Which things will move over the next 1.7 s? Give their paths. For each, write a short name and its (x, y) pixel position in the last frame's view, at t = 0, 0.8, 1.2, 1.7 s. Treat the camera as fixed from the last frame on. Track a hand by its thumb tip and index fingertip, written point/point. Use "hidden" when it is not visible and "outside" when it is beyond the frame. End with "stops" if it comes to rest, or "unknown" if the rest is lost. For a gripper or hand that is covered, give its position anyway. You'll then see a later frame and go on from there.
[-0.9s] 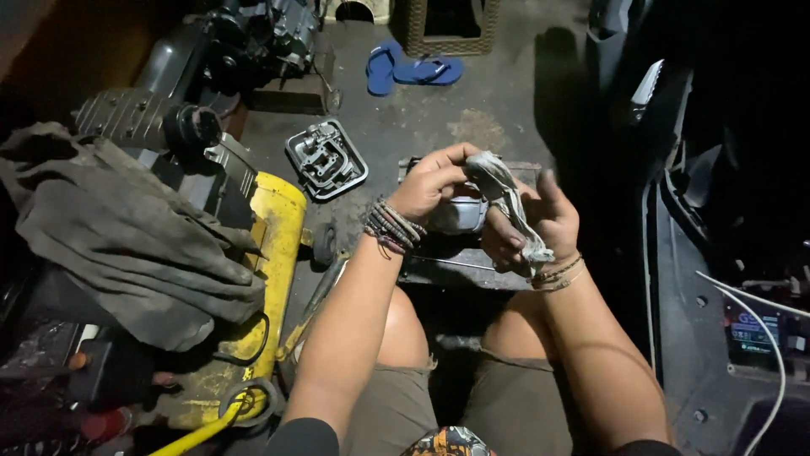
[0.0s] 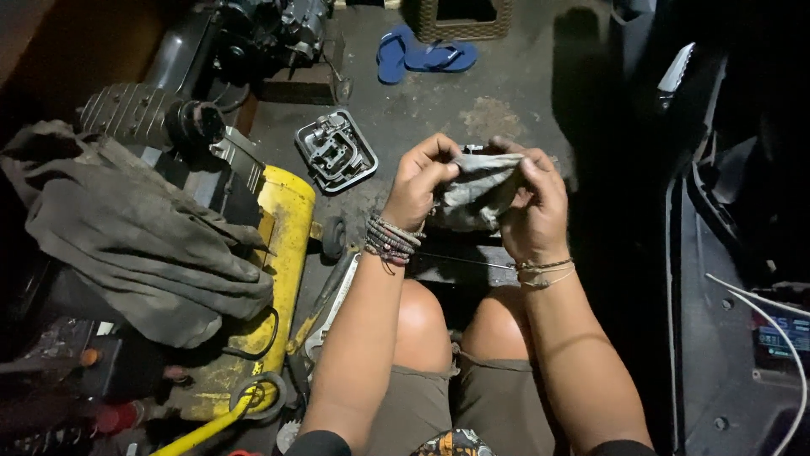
small dirty gray rag: (481, 185) (529, 182) (501, 233) (448, 238)
left hand: (453, 170)/(459, 163) (470, 208)/(481, 186) (448, 255)/(454, 168) (446, 241)/(447, 151)
right hand: (527, 160)/(517, 166) (522, 183)/(528, 158) (503, 239)/(492, 238) (456, 228)/(449, 220)

